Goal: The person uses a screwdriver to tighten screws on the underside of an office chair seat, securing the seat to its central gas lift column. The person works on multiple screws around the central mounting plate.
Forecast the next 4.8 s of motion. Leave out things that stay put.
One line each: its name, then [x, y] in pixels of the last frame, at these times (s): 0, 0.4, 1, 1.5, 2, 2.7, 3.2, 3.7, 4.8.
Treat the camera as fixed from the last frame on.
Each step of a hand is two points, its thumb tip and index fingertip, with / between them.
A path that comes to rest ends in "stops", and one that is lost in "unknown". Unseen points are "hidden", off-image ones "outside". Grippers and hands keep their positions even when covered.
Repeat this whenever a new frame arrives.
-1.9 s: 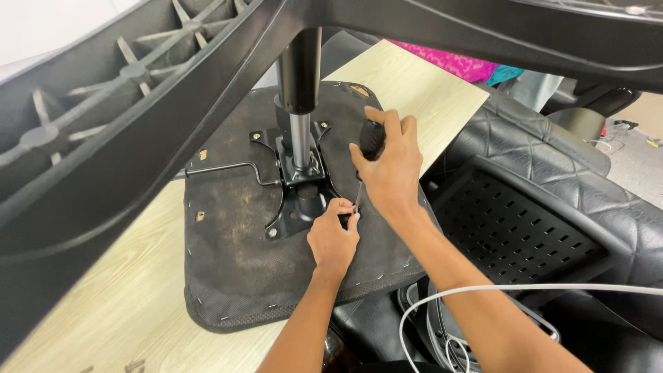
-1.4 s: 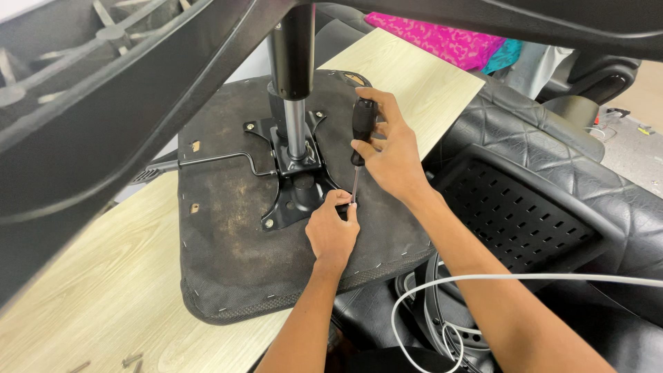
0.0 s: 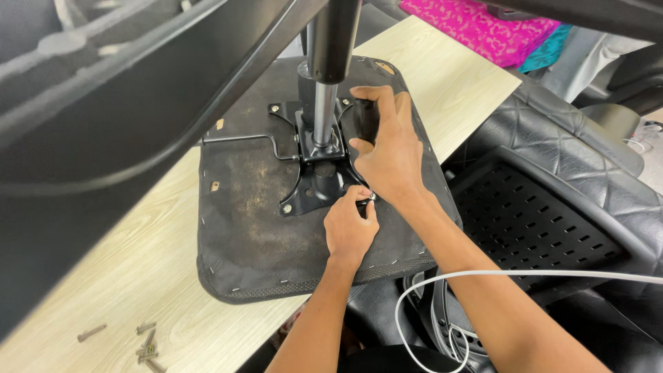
black-handled screwdriver: [368, 135] [393, 134] [392, 143] [389, 141] [385, 137] [387, 136] [404, 135] [391, 130] [380, 134]
right hand: [358, 146]/[361, 94] [385, 143]/[400, 86] [380, 131]/[395, 98] [368, 130]/[391, 100] [366, 150]/[379, 96] [376, 145]/[393, 89] [388, 140]/[419, 94] [380, 138]/[399, 89] [380, 152]/[377, 95]

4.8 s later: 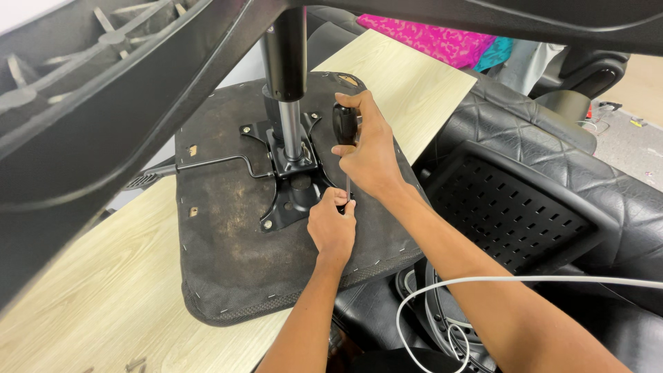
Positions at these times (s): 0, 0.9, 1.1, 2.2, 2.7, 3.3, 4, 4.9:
black-handled screwdriver: [346, 139] [340, 131] [327, 142] [358, 144] [356, 142] [326, 163] [383, 160] [381, 166]
left hand: [352, 202]/[345, 199] [351, 202]/[343, 199] [351, 202]/[342, 201] [353, 204]/[345, 204] [353, 203]/[345, 201] [355, 199]/[343, 188] [358, 214]/[345, 204] [355, 208]/[350, 204]
right hand: [348, 156]/[339, 103] [330, 144]/[338, 98] [322, 156]/[327, 113] [342, 149]/[366, 107] [342, 152]/[361, 109] [320, 175]/[320, 140] [385, 103]/[397, 126] [391, 110]/[391, 133]

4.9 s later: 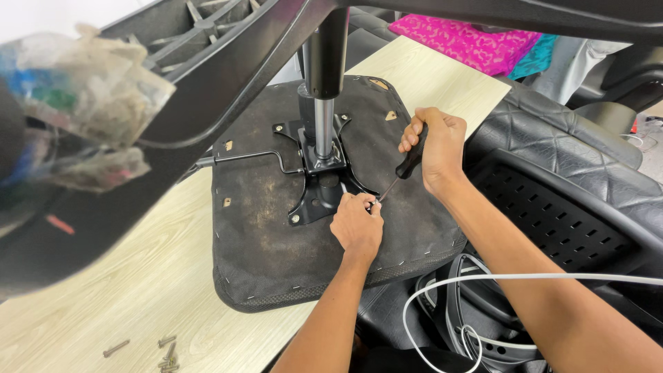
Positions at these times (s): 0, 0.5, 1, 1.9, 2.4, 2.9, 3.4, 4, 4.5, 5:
black-handled screwdriver: [408, 164] [407, 166] [401, 164] [404, 162] [408, 160] [396, 158] [387, 169] [390, 165] [397, 162] [388, 164]
right hand: [421, 108]/[419, 131] [419, 107]/[415, 131] [410, 107]/[407, 132] [410, 104]/[406, 130] [415, 103]/[409, 126] [381, 128]/[394, 143] [374, 119]/[384, 143] [362, 140]/[376, 157] [390, 110]/[409, 129] [372, 128]/[397, 142]

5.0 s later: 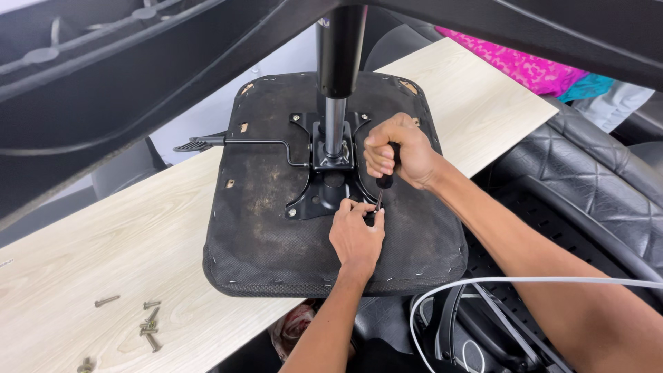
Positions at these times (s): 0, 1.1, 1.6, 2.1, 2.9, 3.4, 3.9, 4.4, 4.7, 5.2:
right hand: [374, 137]/[398, 156] [380, 135]/[398, 158] [388, 120]/[385, 146] [365, 133]/[373, 150] [384, 122]/[403, 143] [378, 120]/[398, 142] [370, 144]/[392, 160] [353, 167]/[375, 179] [362, 153]/[376, 172] [356, 151]/[370, 174]

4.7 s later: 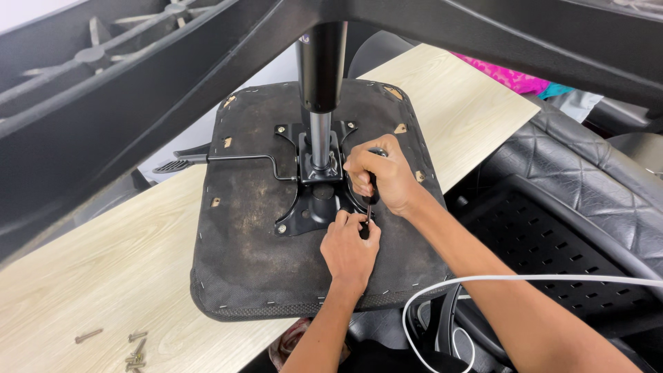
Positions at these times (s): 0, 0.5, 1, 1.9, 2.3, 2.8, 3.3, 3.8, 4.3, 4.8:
black-handled screwdriver: [372, 193] [368, 197] [371, 192] [397, 179] [383, 185] [392, 179] [382, 180] [375, 187] [378, 177] [389, 188]
left hand: [371, 223]/[364, 223] [373, 220]/[365, 225] [372, 220]/[364, 225] [370, 225]/[362, 222] [369, 224]/[358, 213] [368, 222]/[355, 213] [365, 217]/[352, 211] [359, 217]/[359, 213] [373, 222]/[362, 211] [371, 222]/[365, 211]
right hand: [352, 164]/[367, 182] [346, 162]/[362, 185] [350, 163]/[372, 178] [406, 124]/[423, 145] [384, 127]/[395, 152] [403, 116]/[409, 139] [375, 125]/[391, 149] [365, 127]/[370, 151] [366, 133]/[384, 151] [389, 140]/[381, 165]

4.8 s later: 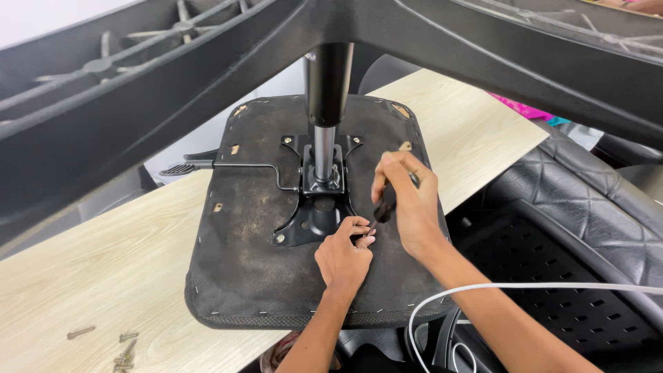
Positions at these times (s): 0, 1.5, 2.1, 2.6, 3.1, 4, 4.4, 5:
black-handled screwdriver: [385, 204] [373, 203] [365, 207] [366, 217] [347, 206] [368, 204] [363, 202] [373, 205]
right hand: [388, 157]/[380, 181] [372, 145]/[380, 172] [360, 149]/[365, 175] [368, 151]/[364, 177] [324, 178]/[315, 186] [357, 151]/[361, 177] [341, 166]/[359, 184] [364, 160]/[374, 183]

